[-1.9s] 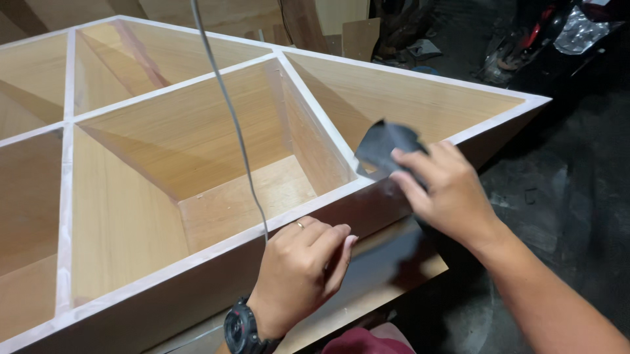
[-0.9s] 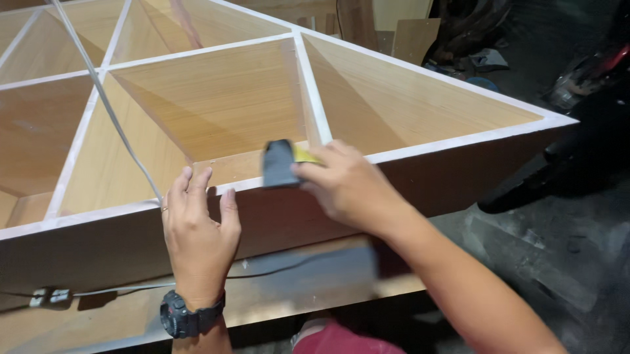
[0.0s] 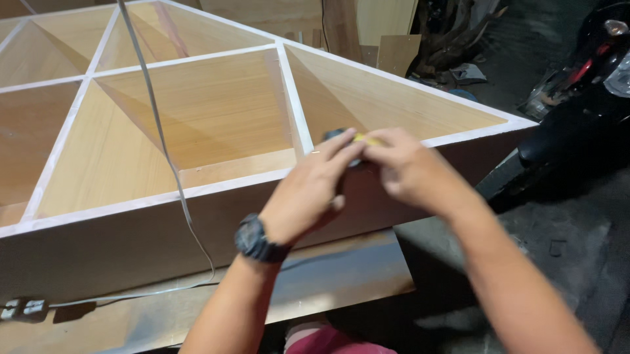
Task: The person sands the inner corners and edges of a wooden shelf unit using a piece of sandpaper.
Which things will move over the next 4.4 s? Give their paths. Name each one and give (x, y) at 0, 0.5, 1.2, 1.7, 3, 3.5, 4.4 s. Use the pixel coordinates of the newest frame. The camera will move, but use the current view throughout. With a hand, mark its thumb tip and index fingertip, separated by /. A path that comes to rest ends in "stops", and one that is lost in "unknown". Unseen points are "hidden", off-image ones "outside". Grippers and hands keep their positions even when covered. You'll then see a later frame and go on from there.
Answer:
dark sandpaper wrapped around a block: (345, 144) (280, 154) (302, 153) (273, 153) (319, 132) (315, 139) (319, 143)
left hand: (340, 196)/(363, 142) (282, 190)/(290, 160) (303, 186)/(313, 160) (273, 191)/(283, 167) (307, 166)/(320, 142) (305, 168)/(308, 152) (299, 170)/(315, 160)
right hand: (387, 172)/(367, 163) (300, 179)/(295, 173) (321, 177)/(319, 172) (284, 179)/(283, 168) (330, 164)/(328, 152) (320, 171)/(315, 159) (319, 175)/(317, 160)

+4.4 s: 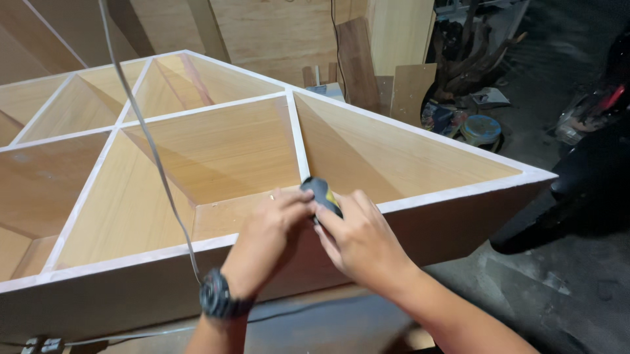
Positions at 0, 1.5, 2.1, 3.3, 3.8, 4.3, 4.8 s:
dark sandpaper wrapped around a block: (321, 196) (288, 198) (364, 195) (267, 218) (426, 180) (313, 209) (436, 174)
left hand: (301, 222)/(317, 212) (283, 224)/(290, 215) (356, 216)/(369, 208) (274, 245)/(275, 231) (419, 203)/(430, 196) (319, 237)/(319, 222) (428, 190)/(440, 189)
right hand: (320, 228)/(319, 213) (294, 229)/(293, 216) (386, 222)/(369, 212) (287, 233)/(288, 235) (446, 203)/(438, 203) (333, 226)/(332, 226) (453, 202)/(437, 189)

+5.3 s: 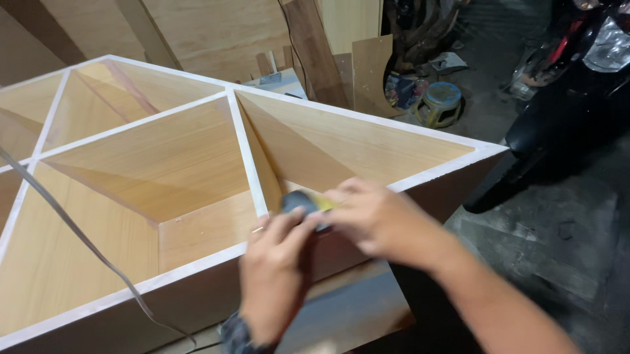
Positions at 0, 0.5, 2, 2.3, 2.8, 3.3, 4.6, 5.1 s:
dark sandpaper wrapped around a block: (305, 206) (340, 193) (138, 270) (88, 287) (194, 245) (102, 270) outside outside
left hand: (303, 241)/(320, 216) (335, 242)/(351, 206) (151, 297)/(148, 285) (107, 312)/(103, 299) (193, 280)/(190, 266) (117, 298)/(115, 284) outside outside
right hand: (342, 227)/(317, 219) (372, 221)/(353, 211) (159, 291)/(160, 287) (118, 308)/(121, 304) (222, 267)/(217, 265) (124, 297)/(119, 297) outside outside

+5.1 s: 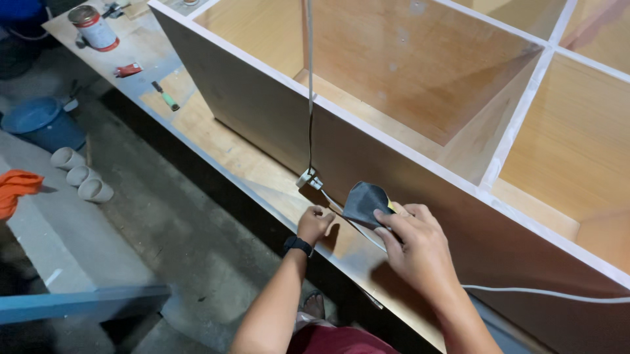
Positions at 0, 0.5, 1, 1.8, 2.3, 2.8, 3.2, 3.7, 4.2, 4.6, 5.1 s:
dark sandpaper wrapped around a block: (367, 205) (358, 185) (405, 88) (466, 72) (490, 88) (603, 194) outside outside outside outside outside
white power strip with cord: (308, 180) (317, 177) (336, 40) (330, 71) (328, 81) (338, 91) stops
left hand: (335, 211)/(322, 209) (347, 184)/(348, 180) (385, 36)/(386, 49) (390, 7)/(389, 15) (469, 36)/outside (541, 160)/(547, 160) (487, 156)/(499, 154) (509, 224)/(523, 223) outside outside/(623, 280) (627, 265)/(606, 257)
right hand: (378, 229)/(378, 215) (369, 215)/(370, 198) (413, 135)/(417, 115) (468, 107)/(473, 89) (487, 124)/(496, 105) (581, 228)/(600, 217) outside outside outside (612, 301)/(623, 288) outside

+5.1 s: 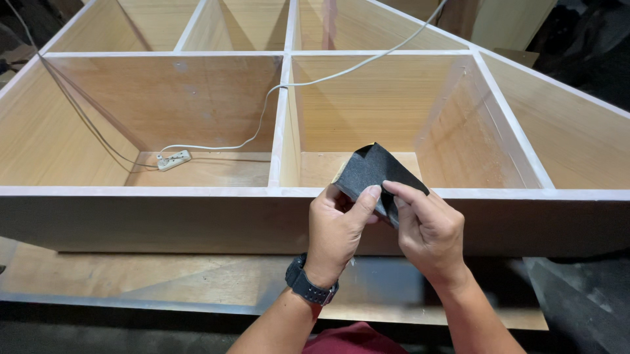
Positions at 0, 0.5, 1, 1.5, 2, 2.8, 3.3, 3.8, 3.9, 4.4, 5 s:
dark sandpaper wrapped around a block: (376, 177) (364, 179) (332, 187) (322, 200) (331, 213) (354, 219) (350, 222) (342, 217) (339, 216) (331, 212) (314, 212)
left hand: (378, 190)/(371, 190) (364, 185)/(351, 172) (326, 188)/(325, 168) (318, 204)/(317, 214) (330, 223)/(324, 231) (363, 224)/(356, 212) (343, 205)/(349, 207) (333, 201)/(340, 209) (330, 204)/(338, 212) (326, 199)/(331, 215) (304, 200)/(312, 209)
right hand: (402, 197)/(387, 188) (384, 197)/(379, 187) (358, 184)/(347, 183) (338, 187)/(337, 162) (360, 221)/(363, 201) (373, 213)/(362, 190) (369, 216)/(355, 196) (364, 219)/(355, 197) (361, 217)/(352, 196) (358, 213)/(344, 190) (338, 211)/(326, 192)

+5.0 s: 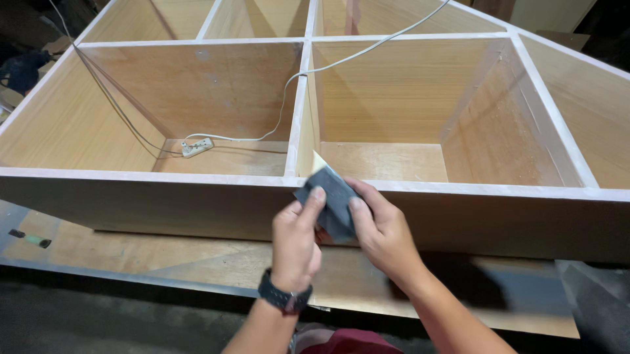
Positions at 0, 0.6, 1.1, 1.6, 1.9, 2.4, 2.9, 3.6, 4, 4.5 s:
dark sandpaper wrapped around a block: (330, 202) (322, 208) (312, 200) (310, 200) (304, 194) (310, 214) (315, 200) (318, 201) (314, 195) (323, 199)
left hand: (320, 190)/(328, 199) (315, 193)/(321, 204) (303, 189)/(311, 201) (301, 190)/(308, 203) (297, 185)/(303, 194) (299, 199)/(302, 216) (307, 191)/(313, 201) (313, 190)/(319, 198) (306, 182)/(313, 193) (315, 188)/(322, 200)
right hand: (354, 202)/(343, 182) (343, 202)/(331, 178) (334, 200)/(323, 181) (334, 201)/(321, 184) (329, 195)/(318, 178) (331, 210)/(317, 191) (338, 200)/(326, 181) (342, 202)/(330, 180) (337, 195)/(325, 179) (346, 202)/(333, 186)

